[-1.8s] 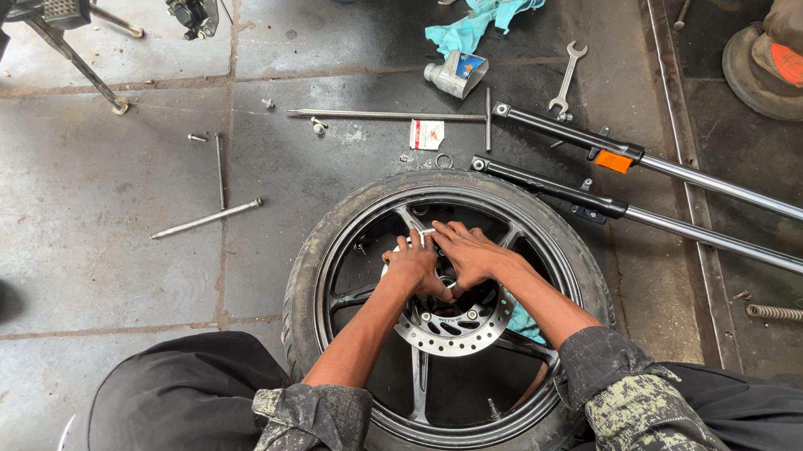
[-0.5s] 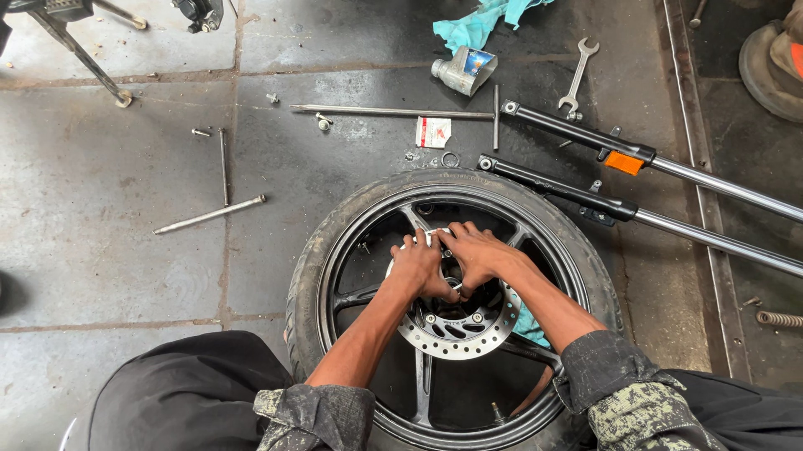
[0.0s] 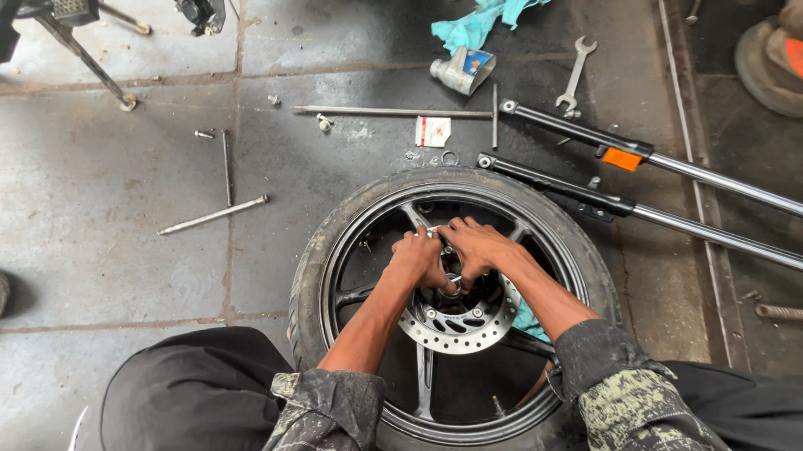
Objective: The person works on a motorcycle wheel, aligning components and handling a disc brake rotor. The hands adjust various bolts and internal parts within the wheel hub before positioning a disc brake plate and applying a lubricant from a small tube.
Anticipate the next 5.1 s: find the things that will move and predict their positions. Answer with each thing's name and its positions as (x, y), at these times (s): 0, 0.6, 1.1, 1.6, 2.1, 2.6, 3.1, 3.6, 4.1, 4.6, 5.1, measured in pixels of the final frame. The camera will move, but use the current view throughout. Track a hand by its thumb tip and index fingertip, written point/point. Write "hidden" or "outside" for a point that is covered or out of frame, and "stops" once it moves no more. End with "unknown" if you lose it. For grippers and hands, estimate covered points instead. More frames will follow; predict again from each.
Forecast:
metal hex key: (455, 279) (470, 280) (465, 285) (462, 285) (459, 278) (466, 280) (474, 292) (447, 267) (475, 302) (470, 303) (472, 312)
left hand: (449, 298)/(429, 242) (373, 244)/(370, 210) (339, 229)/(346, 195) (343, 243)/(352, 213) (344, 249)/(353, 218) (349, 248)/(355, 217) (349, 246)/(356, 216) (349, 249)/(354, 222) (349, 253)/(348, 230) (341, 249)/(345, 225) (336, 247)/(344, 218)
right hand: (471, 294)/(443, 231) (471, 291)/(474, 242) (480, 283)/(479, 268) (476, 269)/(475, 267) (474, 263)/(477, 251) (476, 267)/(488, 245) (464, 266)/(461, 257) (446, 272)/(449, 269) (475, 307)/(469, 297) (462, 313)/(461, 303) (471, 317)/(466, 309)

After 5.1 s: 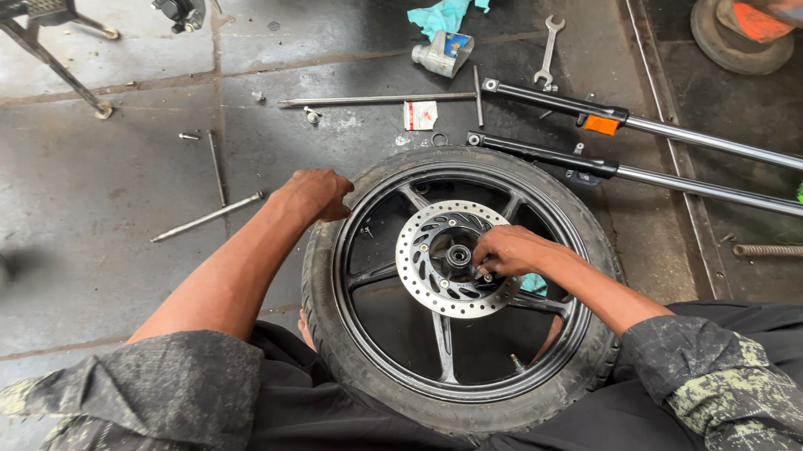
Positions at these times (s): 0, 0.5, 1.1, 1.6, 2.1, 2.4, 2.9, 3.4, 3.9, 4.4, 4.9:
metal hex key: (483, 266) (495, 264) (488, 270) (497, 289) (468, 301) (459, 284) (506, 305) (489, 273) stops
left hand: (347, 217)/(351, 190) (347, 216)/(350, 189) (347, 218)/(348, 193) (347, 222)/(347, 195) (348, 229)/(343, 210) (350, 230)/(349, 207) (352, 230)/(351, 208) (352, 228)/(349, 208) (351, 225)/(353, 203) (359, 218)/(357, 196) (365, 216)/(365, 190)
right hand: (483, 270)/(476, 264) (501, 273)/(493, 267) (500, 273)/(493, 272) (545, 322)/(501, 311) (510, 312)/(462, 278) (496, 325)/(441, 297) (510, 292)/(470, 266) (511, 276)/(463, 254) (486, 283)/(492, 267) (484, 278)/(502, 268) (486, 275)/(502, 272)

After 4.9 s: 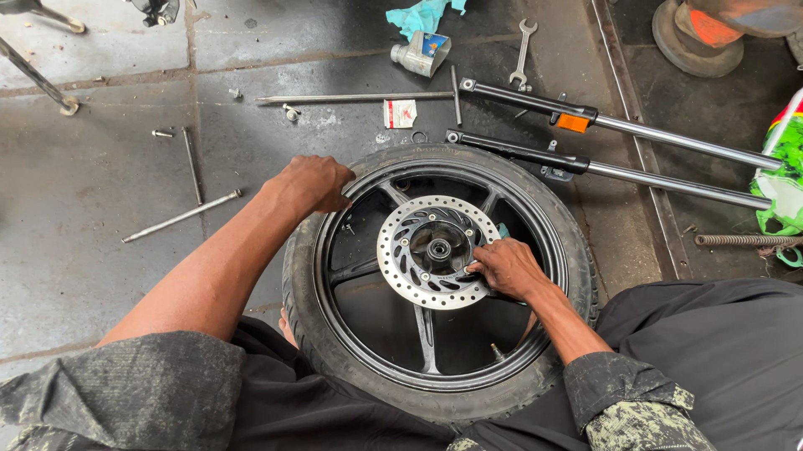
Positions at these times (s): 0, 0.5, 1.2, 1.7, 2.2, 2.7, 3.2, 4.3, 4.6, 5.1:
metal hex key: (469, 267) (457, 253) (433, 266) (427, 255) (433, 244) (440, 233) (433, 269) (432, 267) (434, 265) (432, 261)
left hand: (349, 210)/(350, 185) (353, 211)/(347, 192) (352, 214)/(344, 198) (354, 209)/(344, 192) (355, 208)/(347, 191) (351, 208)/(346, 190) (349, 209)/(345, 194) (356, 212)/(356, 205) (373, 229)/(375, 221) (434, 275)/(421, 270)
right hand: (470, 268)/(486, 264) (463, 262)/(479, 254) (441, 287)/(447, 277) (450, 282)/(452, 276) (438, 266)/(440, 265) (439, 270)/(429, 266) (436, 279)/(439, 262) (432, 275)/(444, 261) (437, 270)/(449, 257) (434, 266)/(443, 253)

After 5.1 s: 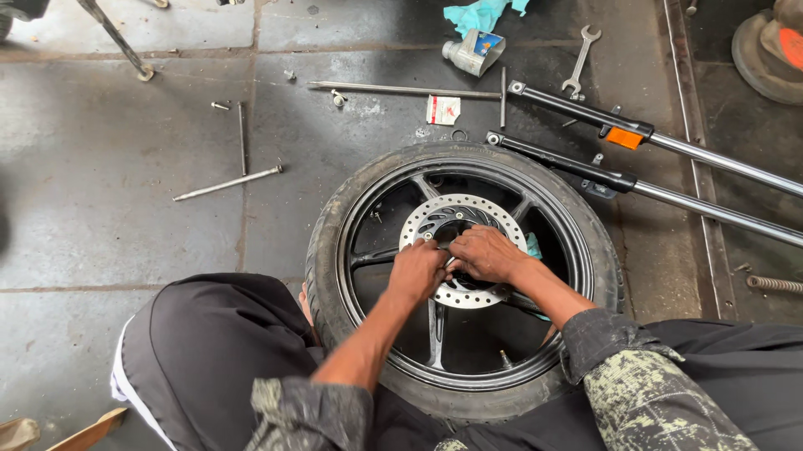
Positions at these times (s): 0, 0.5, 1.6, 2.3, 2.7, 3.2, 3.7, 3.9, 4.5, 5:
metal hex key: (450, 263) (450, 266) (446, 239) (439, 228) (427, 238) (437, 237) (435, 235) (431, 230) (435, 240) (436, 243)
left hand: (451, 278)/(438, 271) (445, 275)/(411, 247) (453, 264)/(404, 232) (445, 257)/(400, 233) (443, 254)/(400, 231) (444, 255)/(399, 232) (442, 253)/(399, 231) (442, 255)/(399, 235) (432, 246)/(426, 230) (429, 247)/(421, 229)
right hand: (451, 269)/(462, 257) (455, 264)/(468, 260) (446, 250)/(452, 251) (427, 236)/(458, 230) (419, 241)/(438, 238) (434, 232)/(445, 233) (433, 231)/(434, 231) (430, 234)/(438, 226) (435, 241)/(449, 239) (433, 242)/(451, 239)

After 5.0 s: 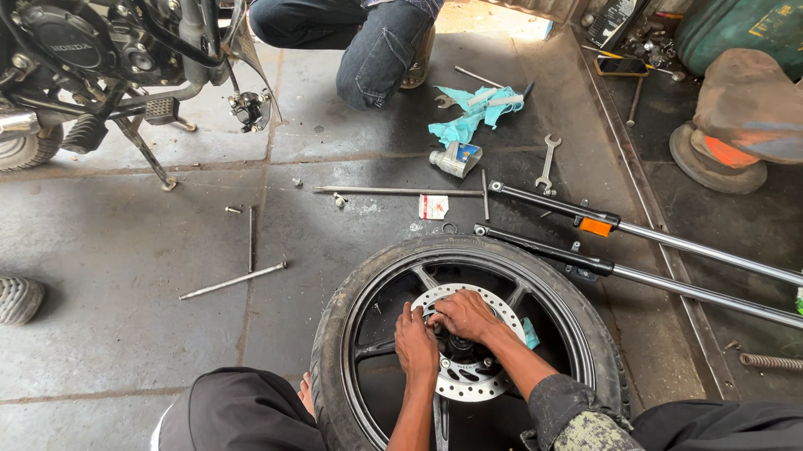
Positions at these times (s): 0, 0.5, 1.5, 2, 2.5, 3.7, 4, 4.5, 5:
metal hex key: (434, 321) (436, 321) (458, 293) (461, 292) (466, 287) (461, 286) stops
right hand: (431, 320)/(448, 316) (431, 321)/(448, 318) (453, 287)/(470, 294) (456, 292)/(464, 295) (458, 296)/(475, 297) (455, 291)/(472, 297) (456, 293)/(468, 297) (456, 299)/(465, 295) (458, 298)/(470, 286)

